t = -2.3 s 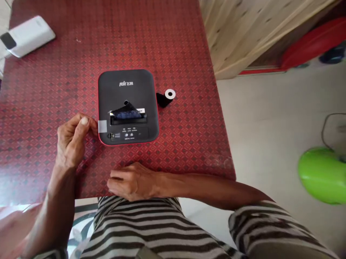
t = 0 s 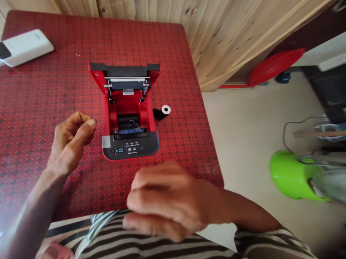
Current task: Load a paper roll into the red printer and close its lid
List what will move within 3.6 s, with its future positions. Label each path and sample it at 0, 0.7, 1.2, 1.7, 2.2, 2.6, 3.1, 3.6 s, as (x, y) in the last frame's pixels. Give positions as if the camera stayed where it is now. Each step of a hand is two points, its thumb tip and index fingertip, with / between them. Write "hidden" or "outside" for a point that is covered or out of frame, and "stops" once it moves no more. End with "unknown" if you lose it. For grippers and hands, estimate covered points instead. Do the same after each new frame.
black paper roll with white end: (128, 121) (129, 118) (126, 116) (189, 125) (190, 129) (183, 133) (166, 136) (166, 136)
left hand: (94, 121)/(91, 131) (98, 116)/(100, 129) (97, 116)/(101, 128) (99, 115)/(98, 125) (99, 115)/(98, 124) (100, 115)/(99, 122) stops
right hand: (124, 214)/(131, 203) (132, 115)/(131, 122) (132, 119)/(129, 117) (178, 141)/(181, 119) (183, 138)/(178, 129) (174, 139)/(176, 128) (164, 142)/(161, 130) (172, 118)/(175, 102)

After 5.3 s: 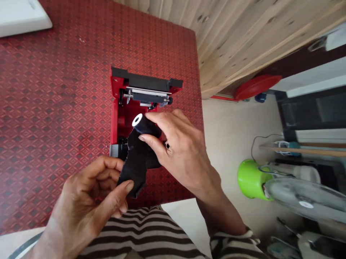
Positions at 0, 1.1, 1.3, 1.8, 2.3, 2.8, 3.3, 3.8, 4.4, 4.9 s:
black and red printer lid: (146, 86) (146, 86) (146, 86) (146, 86) (146, 86) (146, 86) (146, 86) (146, 83) (141, 116) (141, 117)
black paper roll with white end: (146, 125) (131, 125) (130, 124) (141, 125) stops
right hand: (142, 136)/(138, 123) (135, 122)/(132, 128) (135, 119)/(131, 126) (145, 157)/(137, 141) (150, 149)/(144, 152) (151, 154)/(148, 158) (155, 160)/(148, 161) (151, 169)/(148, 164) (157, 168)/(151, 164) (195, 134)/(187, 137)

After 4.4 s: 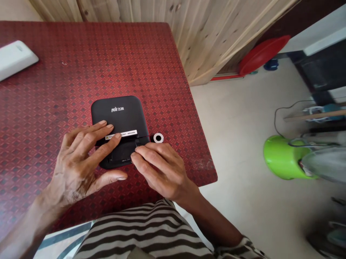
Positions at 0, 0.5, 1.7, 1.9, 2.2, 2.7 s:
black and red printer lid: (119, 117) (120, 119) (120, 119) (117, 108) (113, 89) (113, 89)
left hand: (123, 172)/(123, 138) (82, 140)/(75, 129) (100, 149)/(99, 136) unknown
right hand: (138, 160)/(133, 158) (171, 122)/(167, 127) (158, 115)/(158, 124) (157, 115)/(157, 124) (157, 116)/(156, 119) (116, 123)/(113, 127)

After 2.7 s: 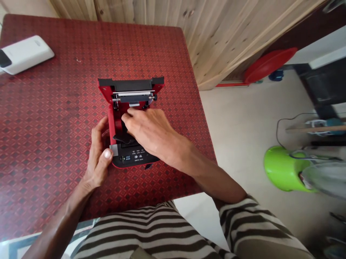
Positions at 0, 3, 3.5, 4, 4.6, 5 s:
black paper roll with white end: (129, 124) (162, 111) stops
right hand: (129, 123)/(125, 126) (138, 126)/(131, 132) unknown

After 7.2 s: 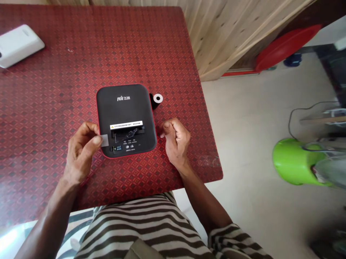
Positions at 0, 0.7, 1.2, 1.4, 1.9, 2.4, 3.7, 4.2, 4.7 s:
black and red printer lid: (125, 106) (125, 106) (123, 95) (116, 73) stops
black paper roll with white end: (122, 112) (122, 112) (122, 112) (122, 112) (121, 116) (121, 115) (163, 124) stops
black paper roll with white end: (157, 100) (157, 100) (157, 100) (157, 100) (157, 100) (157, 100) (157, 100) (170, 95) (168, 115)
left hand: (99, 136)/(100, 135) (105, 138)/(102, 135) (106, 138)/(102, 134) (104, 138)/(101, 135) (96, 113)/(97, 124) (98, 114)/(101, 122) (99, 113)/(100, 121) (94, 111)/(97, 120) unknown
right hand: (166, 123)/(162, 133) (157, 123)/(158, 135) (157, 123)/(158, 136) (162, 122)/(160, 132) (120, 112)/(119, 115) (120, 114)/(116, 112) (172, 120)/(170, 108) (164, 104)/(164, 93) (166, 131)/(146, 102)

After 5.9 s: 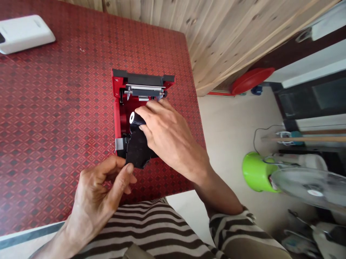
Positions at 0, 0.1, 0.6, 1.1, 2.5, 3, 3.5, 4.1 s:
black and red printer lid: (143, 83) (143, 83) (143, 83) (143, 83) (143, 83) (143, 83) (143, 83) (141, 110)
black paper roll with white end: (139, 119) (139, 118) (133, 121) (134, 121) hidden (144, 122) (146, 121) hidden
left hand: (131, 167)/(131, 178) (133, 164)/(132, 175) (129, 156)/(124, 171) (131, 144)/(125, 158) unknown
right hand: (145, 123)/(136, 121) (145, 120)/(137, 120) (137, 118)/(132, 122) (139, 119)/(132, 121) (153, 150)/(146, 146) (153, 150)/(147, 145) (153, 150)/(146, 146) (156, 149)/(151, 145)

